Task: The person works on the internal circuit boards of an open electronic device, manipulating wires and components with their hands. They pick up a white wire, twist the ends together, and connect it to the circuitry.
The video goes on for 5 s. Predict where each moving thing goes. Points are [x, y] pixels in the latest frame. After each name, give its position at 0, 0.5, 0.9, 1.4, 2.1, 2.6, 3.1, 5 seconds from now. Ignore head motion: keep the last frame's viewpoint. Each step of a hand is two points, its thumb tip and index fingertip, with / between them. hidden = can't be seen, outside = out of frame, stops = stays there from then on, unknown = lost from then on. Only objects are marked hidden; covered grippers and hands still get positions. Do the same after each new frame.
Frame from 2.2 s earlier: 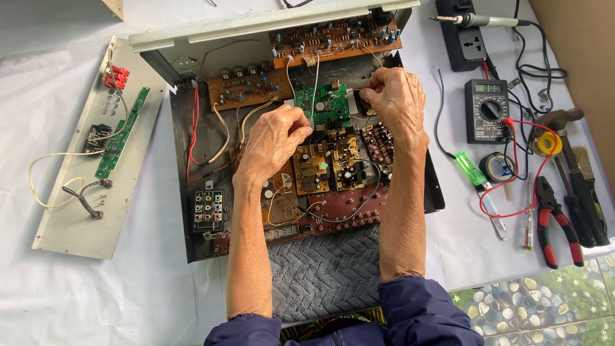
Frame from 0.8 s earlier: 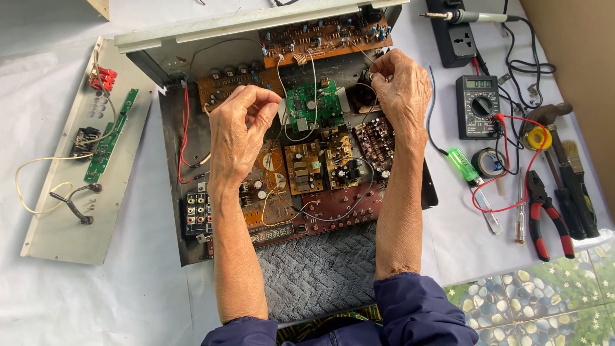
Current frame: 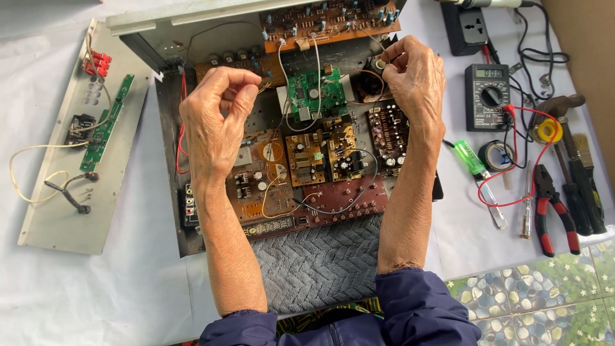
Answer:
left hand: [249, 86]/[258, 86] [223, 100]/[228, 108] [202, 93]/[212, 99] [115, 99]/[127, 103] [60, 115]/[70, 116] [132, 93]/[143, 98] [163, 86]/[178, 87] unknown
right hand: [397, 74]/[385, 63] [338, 79]/[340, 82] [331, 83]/[333, 87] [315, 91]/[315, 92] [274, 136]/[273, 139] [330, 46]/[330, 49] [424, 25]/[419, 24] [261, 122]/[258, 123]

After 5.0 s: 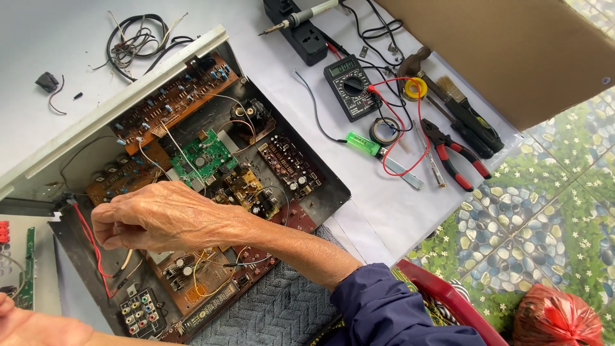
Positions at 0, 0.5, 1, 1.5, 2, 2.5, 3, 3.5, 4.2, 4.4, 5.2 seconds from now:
white wire: [173, 27] [173, 27] [173, 27] [173, 27] [173, 27] [173, 27] [173, 27] [173, 27] [173, 27] [164, 28] [26, 12]
short black wire piece: [180, 39] [180, 39] [180, 39] [180, 39] [180, 39] [177, 41] [227, 18] [196, 13] [205, 24] stops
right hand: [116, 240]/[113, 242] [113, 252]/[117, 246] [111, 244]/[103, 243] outside/[180, 2] [184, 50]/[171, 41] [216, 71]/[204, 69] [232, 42]/[230, 36] [221, 26]/[208, 10] [188, 35]/[188, 34] [188, 22]/[189, 24] [96, 21]/[80, 18]

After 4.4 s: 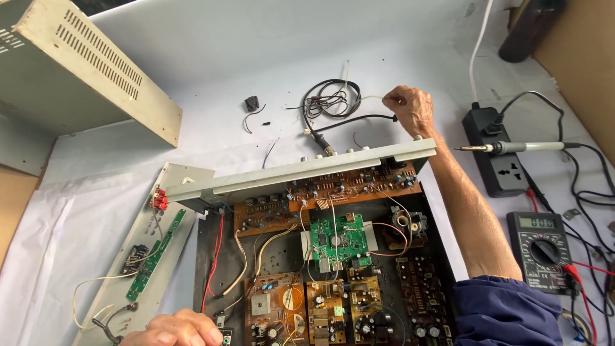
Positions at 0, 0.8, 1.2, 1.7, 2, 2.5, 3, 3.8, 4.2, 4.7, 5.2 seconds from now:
white wire: [363, 99] [324, 150] outside [253, 301] [259, 303] [258, 313] [253, 285] outside outside outside outside
left hand: outside/[169, 332] outside/[288, 313] outside [165, 309]/[169, 262] [161, 299]/[179, 259] [174, 286]/[194, 269] [164, 245]/[175, 253] [244, 307]/[251, 289] [272, 301]/[274, 290] [257, 301]/[260, 292] [257, 295]/[259, 289]
right hand: [386, 102]/[386, 103] [380, 154]/[374, 154] outside/[270, 337] [305, 301]/[307, 291] [335, 301]/[335, 282] [342, 264]/[334, 271] [328, 268]/[317, 247] [295, 269]/[300, 255] [267, 296]/[276, 284] [246, 309]/[256, 299] [249, 303]/[254, 296]

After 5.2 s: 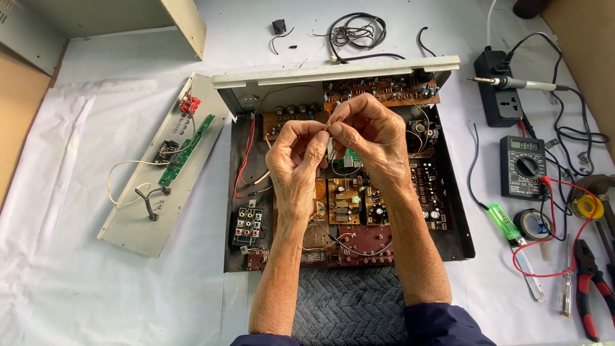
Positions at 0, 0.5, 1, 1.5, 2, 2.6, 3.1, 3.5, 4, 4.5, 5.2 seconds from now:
white wire: [330, 159] [331, 158] [342, 174] [343, 177] [344, 188] [344, 190] [345, 191] [344, 196] [356, 179] [336, 176] [332, 196]
left hand: [326, 133]/[325, 132] [325, 133]/[322, 136] [330, 138]/[330, 142] [332, 142]/[332, 143] [335, 142]/[335, 143] [337, 139]/[337, 138] [337, 143]/[337, 144] [338, 143]/[338, 145] [329, 141]/[331, 142] [323, 142]/[326, 140] [329, 144]/[326, 140]
right hand: [329, 125]/[331, 123] [324, 128]/[328, 125] [337, 121]/[339, 120] [344, 133]/[343, 115] [338, 133]/[336, 131] [335, 135]/[337, 132] [337, 139]/[338, 133] [336, 140]/[345, 138] [381, 109]/[381, 116] [331, 131]/[339, 123] [337, 129]/[333, 113]

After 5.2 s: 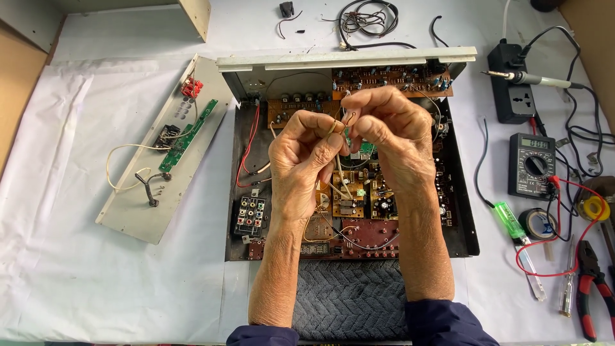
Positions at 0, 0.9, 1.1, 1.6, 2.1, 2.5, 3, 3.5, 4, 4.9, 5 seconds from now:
white wire: [342, 188] [343, 199] [344, 199] [346, 199] [345, 198] [336, 200] [336, 199] [337, 192] [337, 193] [339, 183] [338, 184]
left hand: [342, 134]/[338, 129] [347, 142]/[346, 137] [347, 141]/[341, 137] [352, 145]/[345, 139] [352, 145]/[348, 141] [352, 143]/[347, 139] [353, 141]/[349, 139] [349, 138]/[346, 135] [355, 138]/[352, 134] [346, 131]/[347, 126] [348, 131]/[348, 127]
right hand: [352, 118]/[347, 101] [391, 102]/[379, 103] [357, 125]/[346, 127] [360, 123]/[353, 128] [364, 123]/[356, 127] [363, 125]/[356, 127] [359, 122]/[356, 123] [361, 118]/[353, 119] [361, 117]/[355, 119] [346, 121]/[348, 117] [346, 121]/[349, 118]

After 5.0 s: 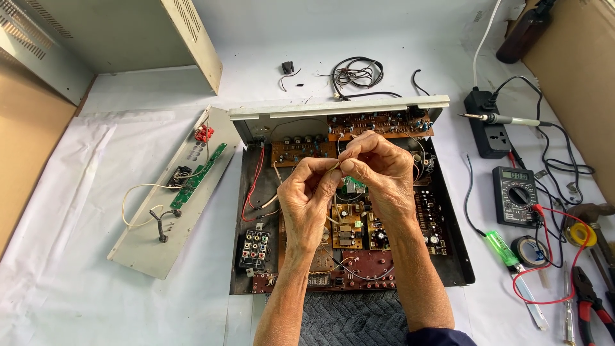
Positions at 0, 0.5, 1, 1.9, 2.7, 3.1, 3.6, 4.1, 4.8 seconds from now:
white wire: [335, 213] [335, 213] [351, 221] [341, 214] [333, 204] [318, 192] [320, 163] [303, 161] [302, 161]
left hand: [342, 168]/[342, 165] [343, 166]/[344, 163] [356, 180]/[359, 179] [345, 168]/[345, 166] [317, 160]/[317, 157] [314, 161]/[311, 161] [302, 159]/[311, 142] [311, 160]/[321, 143] [311, 161]/[318, 145]
right hand: [339, 160]/[342, 157] [346, 151]/[345, 156] [390, 133]/[382, 135] [341, 160]/[340, 158] [309, 186]/[315, 159] [310, 171]/[310, 164] [318, 167]/[316, 168] [301, 177]/[308, 174] [302, 173]/[309, 169]

